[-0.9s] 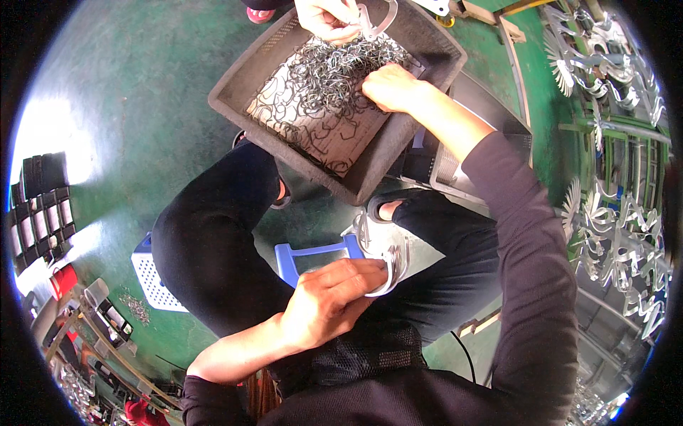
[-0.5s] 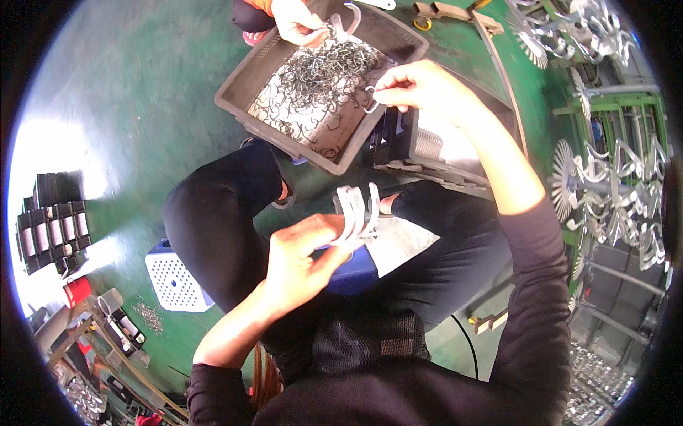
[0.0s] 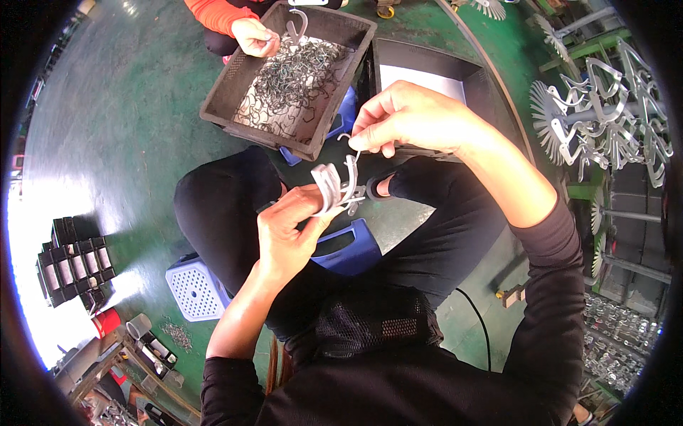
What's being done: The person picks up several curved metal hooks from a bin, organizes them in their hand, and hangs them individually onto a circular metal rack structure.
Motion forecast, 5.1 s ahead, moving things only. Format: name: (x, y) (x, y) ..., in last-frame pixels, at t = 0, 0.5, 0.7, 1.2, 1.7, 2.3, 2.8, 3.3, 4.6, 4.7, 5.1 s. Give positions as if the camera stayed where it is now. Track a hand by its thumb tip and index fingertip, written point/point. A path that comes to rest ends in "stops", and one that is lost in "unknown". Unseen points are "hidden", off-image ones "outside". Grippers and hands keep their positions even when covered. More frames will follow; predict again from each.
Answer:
bunch of curved silver metal brackets: (335, 190) (298, 189) (295, 173) (327, 171) (351, 174) (346, 172) (350, 175) (336, 168) (298, 160) (310, 155) (387, 186)
small wire S-hook: (351, 146) (367, 180) (358, 176) (365, 194) hidden hidden hidden hidden hidden hidden hidden
small wire S-hook: hidden hidden hidden hidden hidden hidden hidden (315, 78) (351, 183) (353, 183) hidden
left hand: (335, 211)/(334, 195) (290, 184)/(301, 167) (293, 178)/(301, 159) (331, 199)/(335, 183) (337, 207)/(338, 194) (324, 209)/(339, 179) (328, 210)/(341, 181) (332, 198)/(333, 188) (300, 179)/(306, 151) (315, 184)/(316, 155) (370, 228)/(353, 194)
right hand: (355, 147)/(357, 146) (376, 186)/(383, 180) (369, 186)/(376, 180) (376, 197)/(391, 193) (312, 84)/(307, 84) (326, 83)/(320, 83) (323, 91)/(320, 93) (318, 76)/(317, 74) (351, 196)/(360, 185) (352, 197)/(364, 185) (380, 96)/(378, 92)

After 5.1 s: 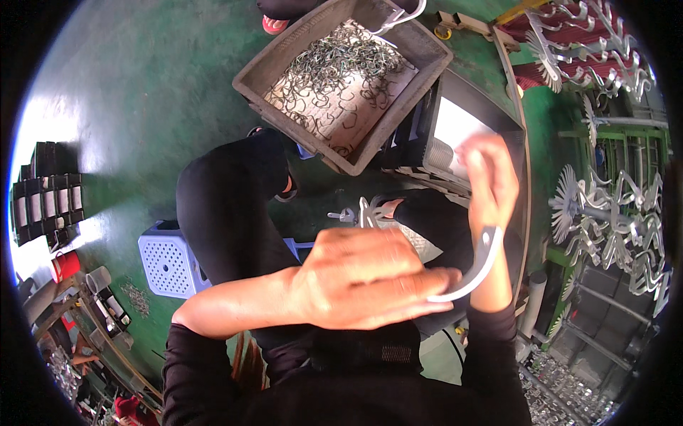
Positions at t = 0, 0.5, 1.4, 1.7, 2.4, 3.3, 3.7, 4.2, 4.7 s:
bunch of curved silver metal brackets: (470, 275) (485, 293) (488, 287) (487, 280) (478, 266) (468, 287) (478, 346) (581, 389) hidden
small wire S-hook: hidden hidden hidden (351, 106) (389, 82) (543, 275) (545, 323) (621, 358) hidden
left hand: (433, 302)/(442, 276) (439, 304)/(451, 292) (442, 301)/(456, 287) (448, 297)/(455, 279) (441, 291)/(454, 262) (448, 299)/(458, 286) (448, 334)/(467, 325) unknown
right hand: (464, 154)/(462, 147) (363, 82)/(352, 81) (356, 111)/(351, 110) (356, 106)/(358, 105) (398, 84)/(382, 77) (554, 282)/(546, 270) (547, 333)/(542, 322) (614, 378)/(616, 363) unknown

